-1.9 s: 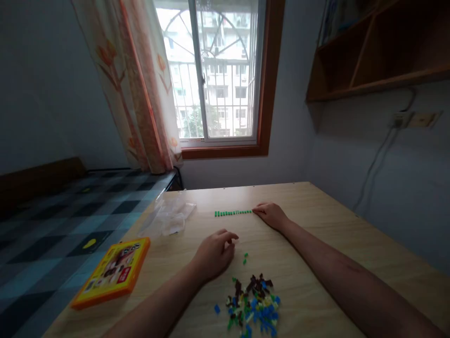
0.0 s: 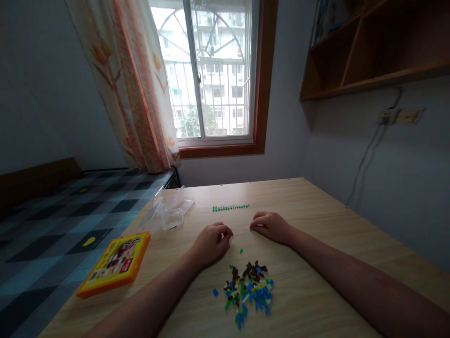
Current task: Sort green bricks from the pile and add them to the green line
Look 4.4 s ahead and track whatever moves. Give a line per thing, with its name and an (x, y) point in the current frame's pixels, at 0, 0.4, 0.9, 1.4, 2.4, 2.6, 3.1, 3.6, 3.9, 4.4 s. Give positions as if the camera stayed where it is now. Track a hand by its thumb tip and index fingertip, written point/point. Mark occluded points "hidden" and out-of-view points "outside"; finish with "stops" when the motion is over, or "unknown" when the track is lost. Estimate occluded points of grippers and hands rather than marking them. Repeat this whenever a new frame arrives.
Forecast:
small green brick: (251, 227) (256, 221) (256, 217) (254, 204) stops
left hand: (228, 236)/(233, 239) (228, 236)/(232, 238) (228, 236)/(233, 239) (228, 237)/(233, 241) (228, 239)/(233, 243) (229, 239)/(233, 243) (229, 239)/(234, 243) (229, 240)/(234, 243) (229, 241)/(234, 244) (218, 228)/(223, 229)
right hand: (253, 228)/(251, 231) (259, 216)/(255, 215) (256, 215)/(255, 217) (256, 204)/(253, 205) (254, 206)/(250, 207) (255, 204)/(250, 202) (254, 207)/(250, 206) (252, 207)/(251, 208) (254, 204)/(250, 204) (246, 254)/(240, 253)

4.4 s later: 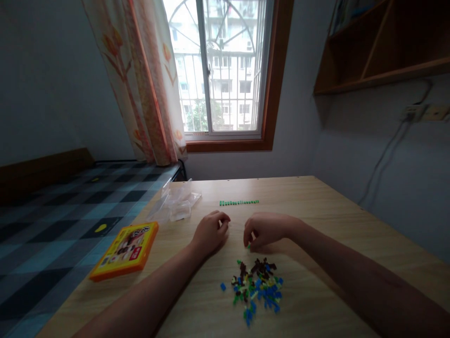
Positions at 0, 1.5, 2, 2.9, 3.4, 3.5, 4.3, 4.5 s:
small green brick: (249, 246) (267, 205) (262, 201) stops
left hand: (225, 222)/(230, 224) (227, 225)/(232, 227) (226, 223)/(231, 225) (225, 223)/(231, 224) (226, 223)/(231, 224) (226, 223)/(231, 224) (240, 244)/(241, 239) (243, 256)/(247, 242)
right hand: (253, 250)/(247, 248) (269, 205)/(267, 206) (264, 202)/(260, 203) (262, 202)/(258, 202) (262, 203)/(259, 202) (263, 202)/(259, 201) (264, 215)/(261, 200) (264, 219)/(260, 204)

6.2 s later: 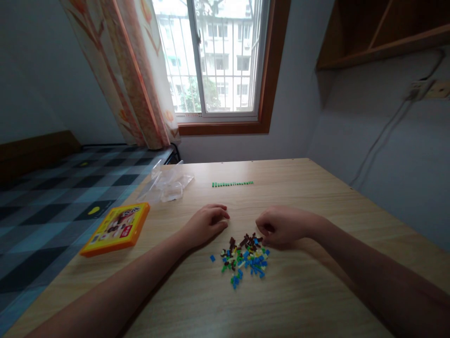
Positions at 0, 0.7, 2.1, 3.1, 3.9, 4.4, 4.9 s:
small green brick: hidden (247, 246) (230, 221) stops
small green brick: hidden hidden hidden hidden (236, 249) (246, 218) (244, 219)
left hand: (226, 224)/(229, 221) (225, 221)/(227, 221) (223, 222)/(229, 221) (216, 222)/(229, 226) (216, 216)/(225, 220) stops
right hand: (267, 242)/(270, 239) (253, 251)/(249, 250) (245, 213)/(245, 215) (242, 223)/(239, 225) (240, 253)/(238, 255) (249, 217)/(247, 221) (237, 249)/(235, 251)

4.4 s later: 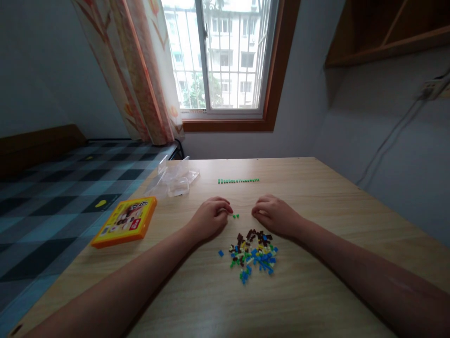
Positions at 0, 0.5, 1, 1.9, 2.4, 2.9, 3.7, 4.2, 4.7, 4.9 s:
small green brick: hidden hidden (233, 265) (230, 268) (251, 209) stops
left hand: (224, 212)/(233, 216) (224, 212)/(233, 215) (223, 212)/(232, 215) (223, 212)/(232, 215) (231, 218)/(238, 213) (229, 213)/(235, 203) stops
right hand: (255, 214)/(254, 218) (246, 244)/(244, 246) (240, 278)/(238, 277) (230, 267)/(231, 265) (254, 211)/(251, 211) (250, 258)/(245, 259) (249, 253)/(245, 256) (246, 261)/(243, 263) (244, 267)/(241, 268) (245, 267)/(241, 270)

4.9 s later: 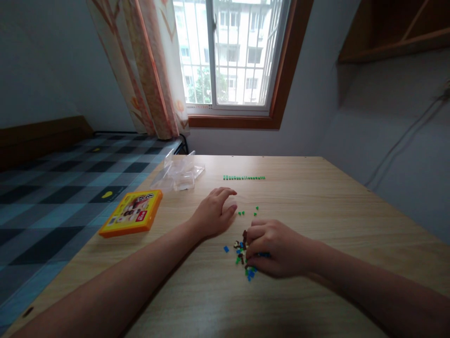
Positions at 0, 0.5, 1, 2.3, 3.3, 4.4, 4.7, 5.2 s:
small green brick: hidden (247, 259) (263, 208) (256, 211) stops
small green brick: hidden hidden hidden (238, 252) (262, 207) hidden hidden (259, 209)
left hand: (233, 206)/(238, 197) (238, 233)/(248, 211) (230, 212)/(237, 206) (229, 212)/(236, 207) (230, 215)/(239, 211) (231, 214)/(239, 212) stops
right hand: (250, 264)/(246, 267) (250, 257)/(247, 261) (264, 209)/(263, 211) (243, 254)/(240, 256) (266, 208)/(264, 210) (257, 208)/(255, 210) (263, 211)/(259, 214) (258, 224)/(254, 225)

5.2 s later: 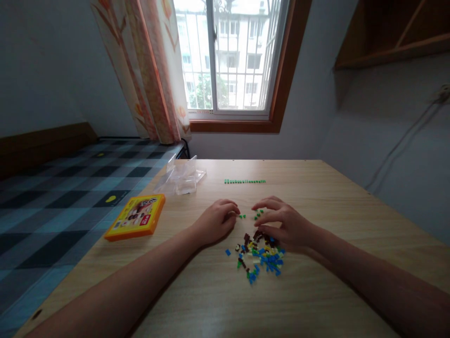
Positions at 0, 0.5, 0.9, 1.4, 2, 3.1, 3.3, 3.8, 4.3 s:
small green brick: hidden (252, 249) (255, 238) (265, 214) (262, 214) stops
small blue brick: (228, 253) (228, 253) (228, 253) (228, 253) (228, 253) (228, 253) (228, 252) (238, 245) (238, 245)
left hand: (234, 218)/(240, 218) (233, 218)/(240, 218) (233, 218)/(240, 218) (234, 219)/(240, 221) (236, 225)/(246, 226) (226, 246)/(217, 234) (225, 252)/(218, 235) (232, 241)/(218, 234) (235, 225)/(220, 227)
right hand: (260, 227)/(256, 228) (256, 253)/(252, 255) (257, 235)/(257, 239) (266, 216)/(266, 217) (263, 217)/(265, 219) (280, 238)/(284, 233) (288, 247)/(286, 236) (274, 226)/(274, 227) (264, 213)/(259, 212)

